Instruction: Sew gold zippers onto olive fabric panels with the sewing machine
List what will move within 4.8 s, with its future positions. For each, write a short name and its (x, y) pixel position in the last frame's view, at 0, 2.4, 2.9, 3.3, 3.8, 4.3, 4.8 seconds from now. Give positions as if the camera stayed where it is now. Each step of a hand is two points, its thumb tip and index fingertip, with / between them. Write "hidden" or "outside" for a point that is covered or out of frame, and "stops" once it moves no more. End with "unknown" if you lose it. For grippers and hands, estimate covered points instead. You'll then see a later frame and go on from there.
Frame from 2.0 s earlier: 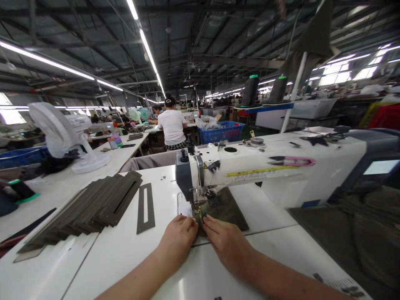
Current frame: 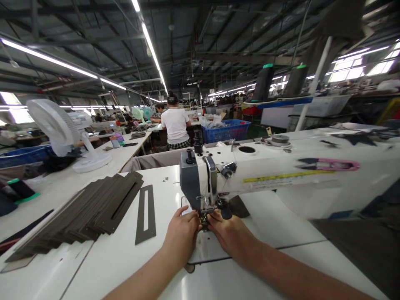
olive fabric panel with gold zipper and attached facing: (231, 206) (248, 239) (241, 237) (251, 234) (249, 239) (248, 238) (248, 235)
left hand: (199, 223)/(202, 227) outside/(260, 288) (268, 286)/(274, 273) (250, 282)/(254, 276) (201, 231)/(206, 233) (201, 232)/(207, 232) (200, 228)/(207, 228)

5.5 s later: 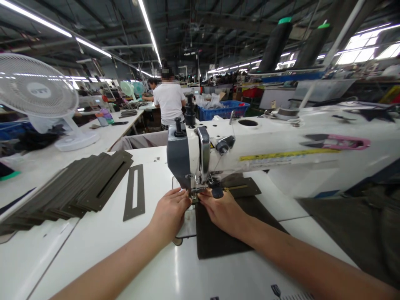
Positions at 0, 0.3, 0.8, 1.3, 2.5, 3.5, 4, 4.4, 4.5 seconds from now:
olive fabric panel with gold zipper and attached facing: (233, 208) (234, 210) (236, 210) (257, 257) outside hidden hidden hidden hidden
olive fabric panel with gold zipper: (361, 235) (361, 235) (361, 235) (361, 235) hidden outside outside (249, 273) (215, 265)
olive slotted facing strip: (134, 191) (134, 191) (134, 191) (134, 191) (134, 191) hidden hidden (136, 247) (131, 258)
left hand: (186, 202)/(194, 203) (188, 205)/(195, 207) (187, 208)/(193, 209) (188, 266)/(202, 243) unknown
right hand: (204, 199)/(197, 203) (204, 201)/(197, 204) (206, 201)/(203, 193) (229, 257)/(222, 239) unknown

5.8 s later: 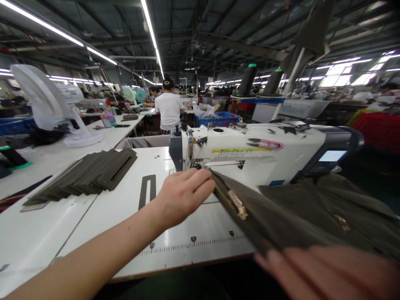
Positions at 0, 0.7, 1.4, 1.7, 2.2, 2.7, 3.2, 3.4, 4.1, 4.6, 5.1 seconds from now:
olive fabric panel with gold zipper: (262, 215) (219, 220) (218, 217) (213, 218) (214, 220) (212, 217) (213, 218) (215, 226) (218, 222) (216, 212) (217, 209)
olive slotted facing strip: (148, 192) (148, 192) (148, 192) (148, 192) (148, 192) (156, 231) (158, 242) (166, 239) (192, 224) (192, 210) (195, 203)
left hand: (207, 189)/(210, 189) (202, 248)/(192, 198) (202, 243)/(193, 196) (195, 234)/(193, 208) (182, 244)/(180, 214) (153, 270)/(159, 233) (143, 254)/(158, 236) (147, 225)/(157, 216) (181, 212)/(190, 206) (184, 209)/(188, 205) (185, 212)/(193, 199)
right hand: (250, 263)/(240, 262) (216, 185)/(221, 190) (214, 196)/(212, 180) (201, 219)/(198, 199) (198, 215)/(193, 197) (196, 209)/(189, 195) (197, 208)/(191, 195) (196, 217)/(190, 201) (201, 215)/(189, 199) (193, 210)/(187, 192) (193, 209)/(186, 196)

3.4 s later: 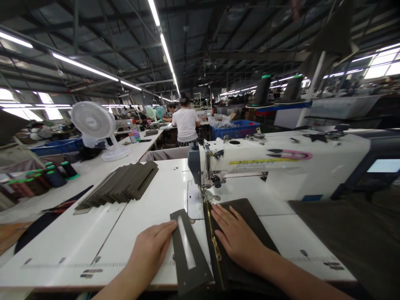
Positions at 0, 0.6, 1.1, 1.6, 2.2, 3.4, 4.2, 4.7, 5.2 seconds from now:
olive fabric panel with gold zipper: (239, 242) (241, 237) (239, 227) (240, 223) (239, 227) (233, 214) (231, 215) (232, 219) (230, 209)
olive slotted facing strip: (188, 248) (213, 237) (212, 223) (214, 216) (216, 222) (211, 214) (210, 214) (212, 218) (210, 212)
left hand: (170, 233)/(179, 225) (201, 223)/(210, 217) (204, 220)/(208, 217) (206, 223)/(213, 210) (206, 221)/(213, 212) (203, 206)/(210, 202) (205, 205)/(210, 203) (203, 205)/(209, 201) (202, 203)/(208, 201)
right hand: (217, 230)/(210, 212) (222, 228)/(209, 210) (214, 222)/(207, 203) (213, 221)/(206, 207) (217, 218)/(214, 211) (219, 215)/(208, 199) (220, 214)/(208, 198) (218, 212)/(207, 197) (215, 223)/(208, 204)

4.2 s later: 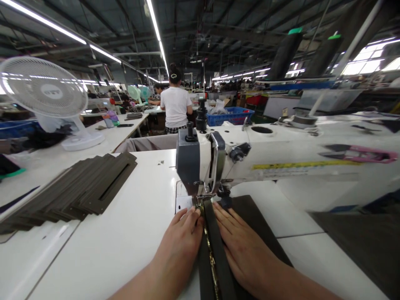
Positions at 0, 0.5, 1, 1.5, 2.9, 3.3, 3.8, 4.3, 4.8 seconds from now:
olive fabric panel with gold zipper: (241, 246) (242, 252) (238, 235) (246, 246) (235, 217) (234, 213) (230, 216) (231, 216) (235, 222)
olive slotted facing strip: (211, 252) (212, 256) (208, 244) (209, 240) (203, 209) (204, 218) (207, 217) (207, 212) (202, 222)
left hand: (201, 229)/(208, 223) (197, 228)/(206, 220) (195, 224)/(204, 219) (193, 249)/(207, 241) (190, 231)/(203, 218) (186, 234)/(199, 226) (205, 256)/(209, 259) (199, 246)/(204, 255) (200, 260)/(191, 250)
right hand: (223, 242)/(205, 215) (220, 239)/(204, 213) (219, 267)/(206, 229) outside (214, 246)/(204, 243) (208, 222)/(200, 222) (205, 208)/(203, 212) (208, 196)/(210, 207) (213, 253)/(203, 243)

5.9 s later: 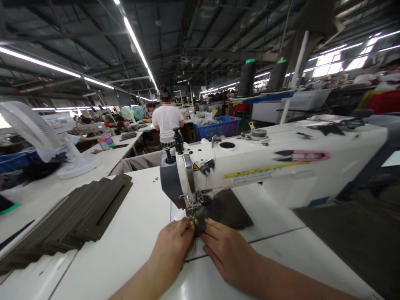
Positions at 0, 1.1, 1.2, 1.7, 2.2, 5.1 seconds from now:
olive fabric panel with gold zipper: (222, 212) (222, 207) (222, 207) (223, 205) (223, 203) (237, 243)
olive slotted facing strip: (198, 215) (195, 216) (194, 217) (194, 215) (194, 214) (217, 217)
left hand: (194, 233)/(196, 235) (193, 227)/(197, 229) (193, 226)/(197, 228) (193, 225)/(196, 228) (194, 222)/(194, 228) (202, 240)/(205, 240)
right hand: (204, 245)/(192, 239) (203, 223)/(194, 221) (203, 222)/(194, 222) (202, 223)/(195, 224) (201, 219)/(195, 222) (222, 193)/(221, 187)

